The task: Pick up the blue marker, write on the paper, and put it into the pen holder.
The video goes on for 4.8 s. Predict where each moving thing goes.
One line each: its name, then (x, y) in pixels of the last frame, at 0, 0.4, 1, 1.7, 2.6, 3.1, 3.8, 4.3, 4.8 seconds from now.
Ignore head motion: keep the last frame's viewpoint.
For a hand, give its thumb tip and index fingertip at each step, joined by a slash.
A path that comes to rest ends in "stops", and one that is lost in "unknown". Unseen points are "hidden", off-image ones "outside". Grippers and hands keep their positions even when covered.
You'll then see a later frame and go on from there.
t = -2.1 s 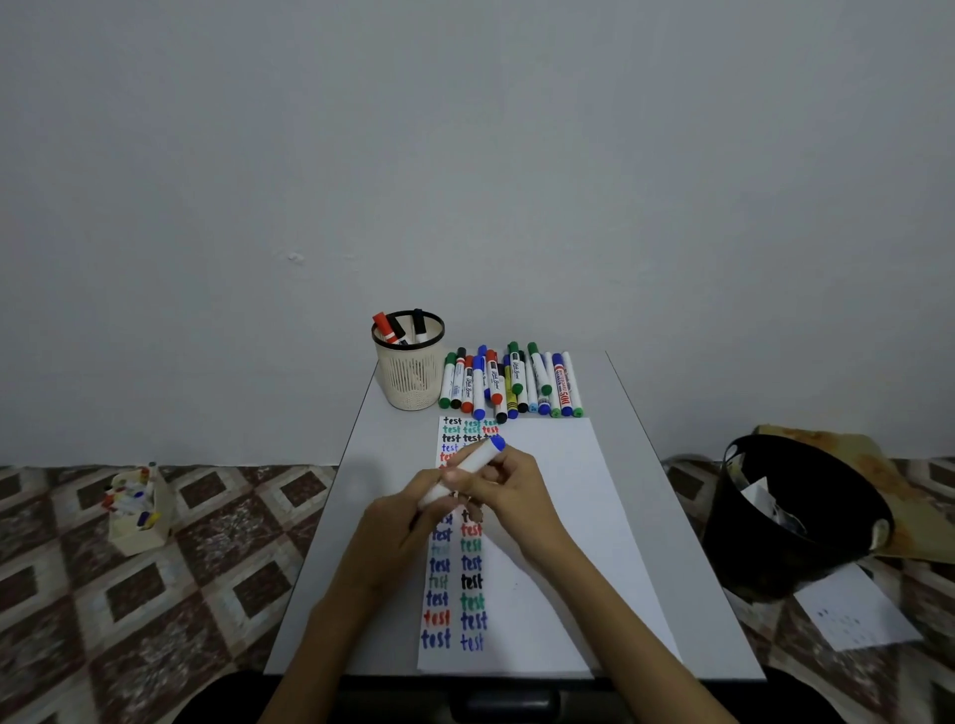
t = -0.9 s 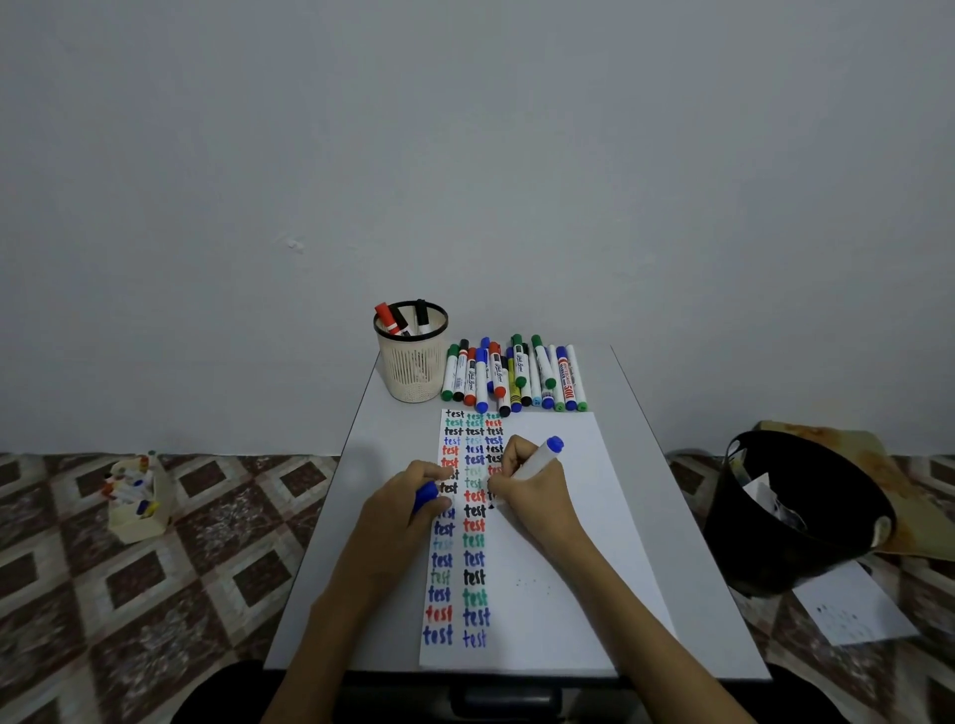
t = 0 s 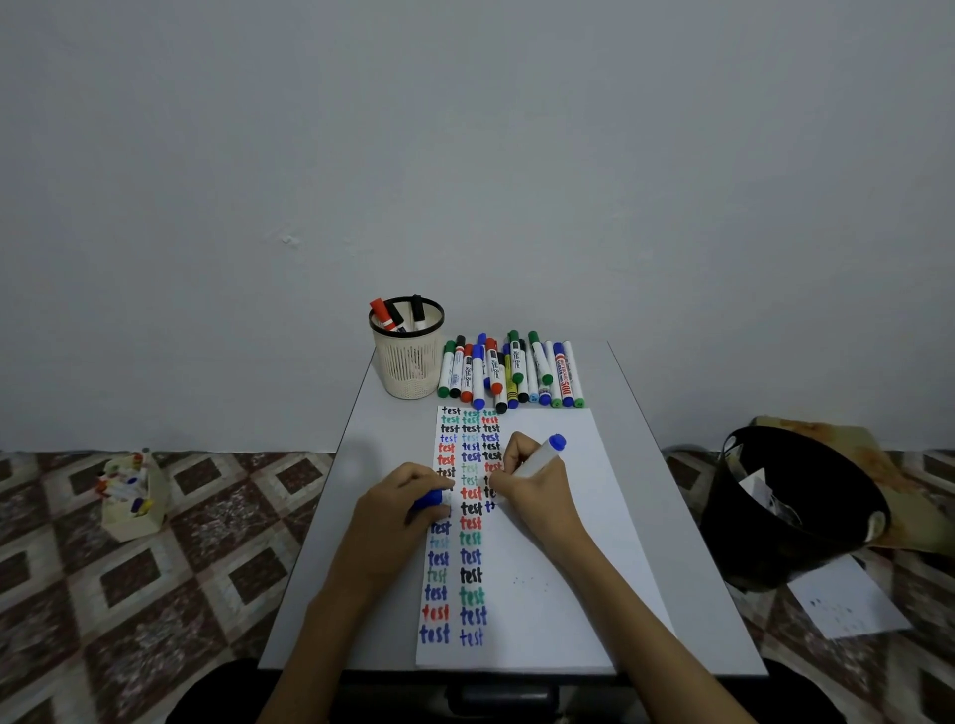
white marker with blue cap: (534, 461) (537, 460) (541, 460) (521, 458) (461, 487) (458, 486) (444, 265) (426, 313) (430, 317)
left hand: (452, 505)/(449, 488) (449, 505)/(448, 485) (450, 504)/(449, 482) (441, 490)/(430, 466) (426, 490)/(429, 476) (430, 487)/(429, 472) (437, 483)/(425, 443) stops
right hand: (490, 480)/(511, 478) (495, 475)/(515, 475) (503, 474)/(518, 474) (505, 456)/(495, 445) (462, 489)/(459, 472) (460, 486)/(455, 476) (445, 246)/(467, 203) (432, 303)/(431, 290) (582, 382)/(579, 374)

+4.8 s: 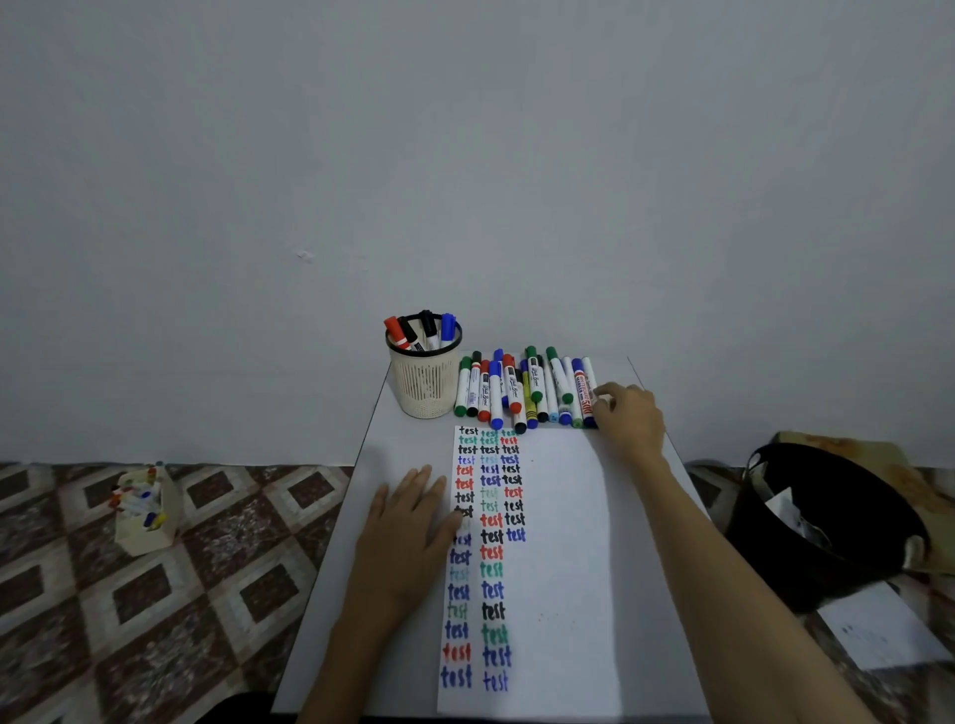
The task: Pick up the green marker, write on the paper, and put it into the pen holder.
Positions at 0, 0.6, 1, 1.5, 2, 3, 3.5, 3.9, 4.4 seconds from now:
slim white marker with green ends: (592, 384) (624, 381) (511, 498) (518, 504) (583, 496) (583, 498) (584, 494) (592, 497) (595, 496)
left hand: (461, 512)/(442, 466) (459, 509)/(440, 466) (480, 523)/(482, 495) (479, 527)/(491, 504) (460, 508)/(460, 472) (470, 530)/(467, 510) stops
right hand: (604, 400)/(600, 392) (655, 367)/(649, 368) (538, 466)/(519, 478) (486, 508)/(481, 504) (535, 480)/(536, 473) (517, 516)/(539, 519) (520, 520)/(543, 524) (529, 524)/(547, 522) (528, 518)/(550, 519)

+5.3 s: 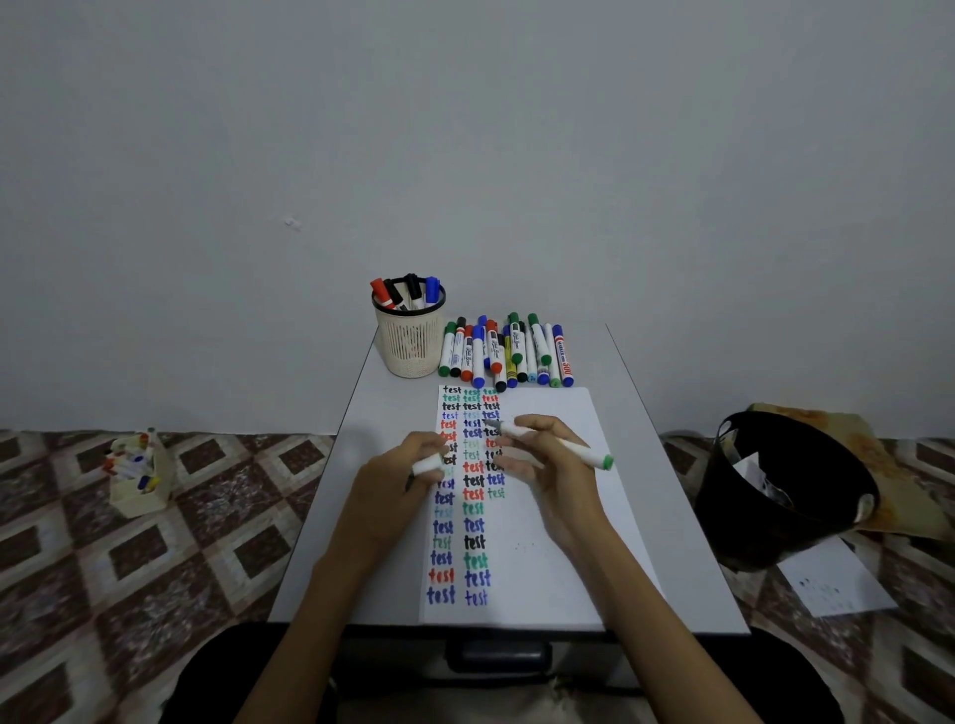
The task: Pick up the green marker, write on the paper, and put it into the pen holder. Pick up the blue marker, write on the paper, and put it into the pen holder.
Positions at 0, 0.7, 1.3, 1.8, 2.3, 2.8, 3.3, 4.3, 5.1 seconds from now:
slim white marker with green ends: (555, 445) (502, 459) (473, 464) (434, 441) (439, 231) (436, 281) stops
blue whiteboard marker with red label: (563, 355) (563, 355) (563, 355) (563, 355) (563, 355) (563, 355) (561, 350) (481, 445) (477, 446)
left hand: (443, 464)/(445, 443) (443, 469)/(438, 455) (428, 465)/(426, 453) (411, 444)/(390, 402) (464, 487)/(455, 441) (461, 486)/(454, 442) (465, 492)/(459, 454) (452, 465)/(458, 461) (452, 464)/(461, 455)
right hand: (516, 437)/(514, 427) (492, 458)/(499, 452) (490, 465)/(494, 458) (438, 451)/(437, 435) (435, 230)/(460, 168) (440, 275)/(442, 248) (568, 378)/(561, 372) (452, 444)/(453, 451) (459, 443)/(458, 447)

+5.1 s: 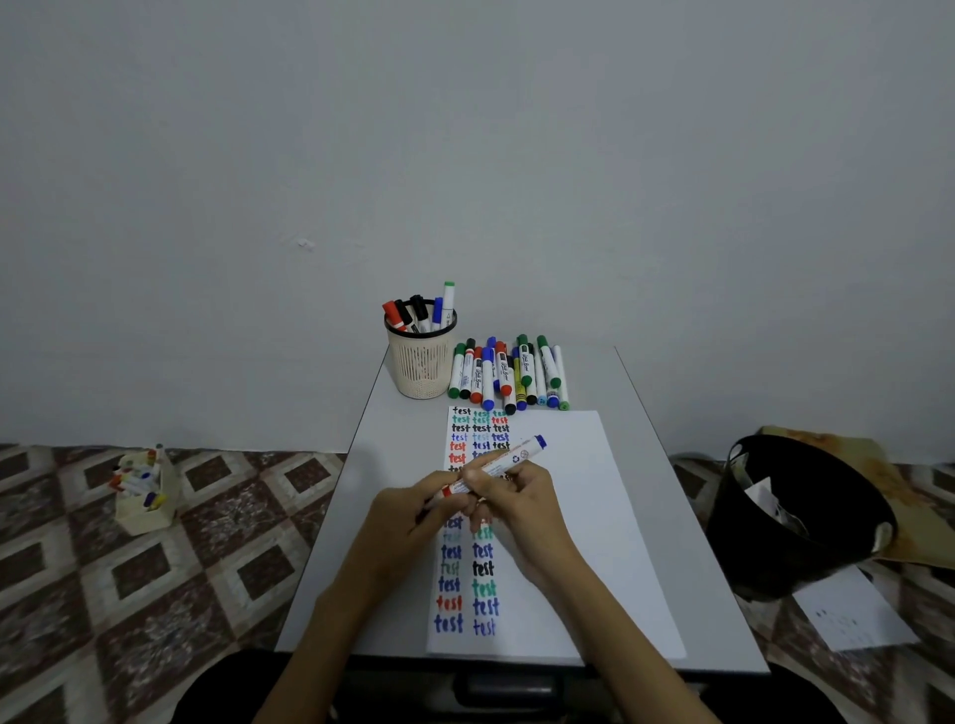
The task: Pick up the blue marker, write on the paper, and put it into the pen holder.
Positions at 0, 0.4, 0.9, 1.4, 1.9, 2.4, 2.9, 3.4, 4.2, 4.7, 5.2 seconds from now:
blue whiteboard marker with red label: (488, 472) (558, 473) (565, 481) (563, 481) (560, 478) (566, 481) (567, 479) (570, 474) (532, 486) (498, 481) (490, 490)
left hand: (463, 490)/(472, 480) (445, 488)/(454, 462) (452, 499)/(453, 482) (451, 500)/(452, 482) (453, 501)/(452, 482) (453, 504)/(452, 483) (453, 501)/(453, 483) (452, 500)/(448, 482) (454, 502)/(452, 482) (443, 484)/(441, 469) (436, 495)/(436, 476)
right hand: (470, 468)/(468, 472) (506, 464)/(515, 460) (505, 499)/(531, 496) (501, 502)/(529, 499) (504, 507)/(532, 503) (511, 503)/(535, 501) (513, 505)/(538, 501) (511, 498)/(537, 497) (509, 489)/(523, 480) (518, 479)/(513, 474) (494, 492)/(493, 477)

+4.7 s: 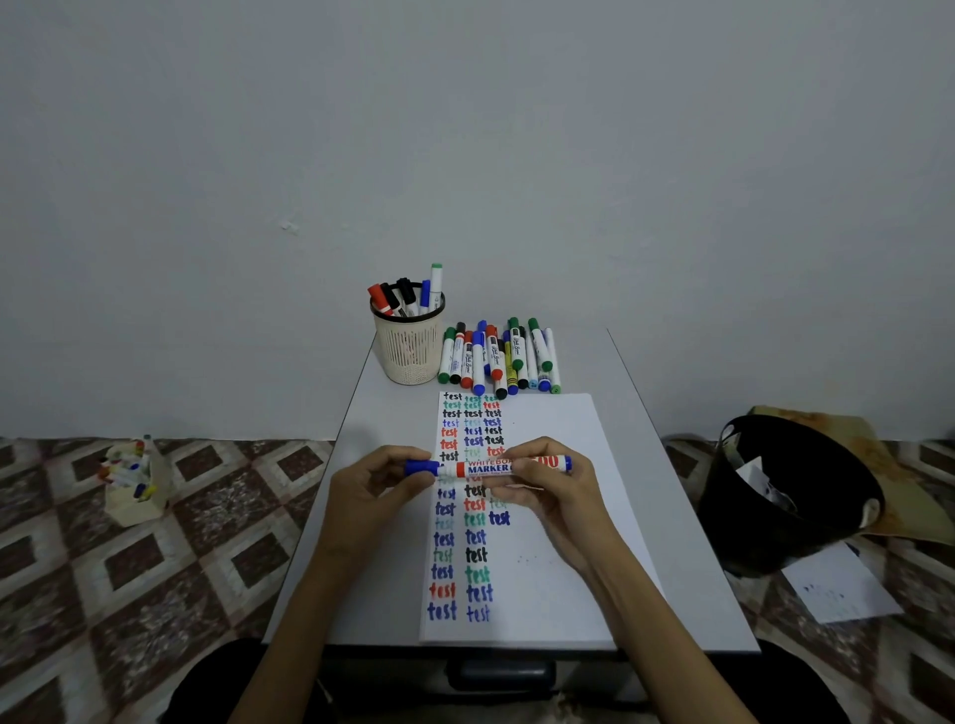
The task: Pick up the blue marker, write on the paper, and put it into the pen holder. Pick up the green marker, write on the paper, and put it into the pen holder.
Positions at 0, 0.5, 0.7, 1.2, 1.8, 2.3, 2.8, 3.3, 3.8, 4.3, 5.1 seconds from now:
blue whiteboard marker with red label: (488, 467) (479, 476) (477, 478) (476, 481) (449, 369) (430, 276) (433, 295) stops
white marker with green cap: (540, 343) (540, 343) (540, 343) (540, 343) (540, 343) (540, 343) (533, 336) (548, 344) (462, 454) (472, 461) (549, 486)
left hand: (431, 471)/(429, 456) (425, 482)/(425, 463) (429, 485)/(426, 467) (432, 489)/(433, 469) (436, 466)/(415, 426) (443, 473)/(440, 440) (443, 476)/(440, 439) (448, 472)/(431, 430) (455, 481)/(454, 468) (454, 485)/(457, 464) (450, 497)/(451, 483)
right hand: (508, 465)/(503, 459) (484, 478)/(483, 463) (488, 481)/(486, 461) (484, 480)/(481, 473) (450, 371)/(451, 361) (436, 280)/(428, 243) (532, 348)/(535, 333) (563, 330)/(566, 328) (443, 457)/(449, 455) (463, 448)/(474, 444) (497, 497)/(519, 500)

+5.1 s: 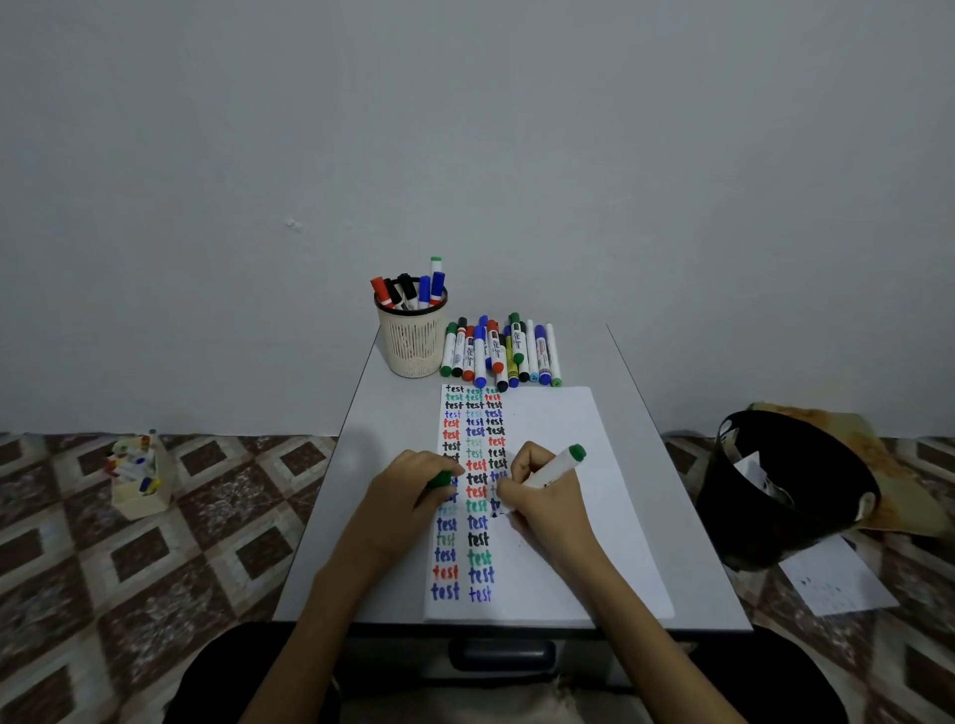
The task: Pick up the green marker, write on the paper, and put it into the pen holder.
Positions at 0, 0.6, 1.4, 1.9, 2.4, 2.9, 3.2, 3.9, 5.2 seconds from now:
white marker with green cap: (549, 472) (540, 476) (553, 473) (556, 471) (550, 468) (547, 464) (525, 472) (476, 483) (424, 293)
left hand: (453, 484)/(454, 471) (456, 486)/(454, 473) (456, 484)/(456, 470) (456, 484)/(454, 471) (449, 488)/(458, 468) (455, 480)/(456, 453) (454, 483)/(457, 463) (446, 486)/(449, 464) (436, 472)/(445, 453)
right hand: (498, 484)/(520, 487) (491, 488)/(511, 489) (505, 488)/(526, 489) (506, 486)/(530, 487) (501, 490)/(525, 491) (527, 459)/(523, 454) (515, 469)/(522, 466) (484, 475)/(483, 477) (436, 286)/(432, 274)

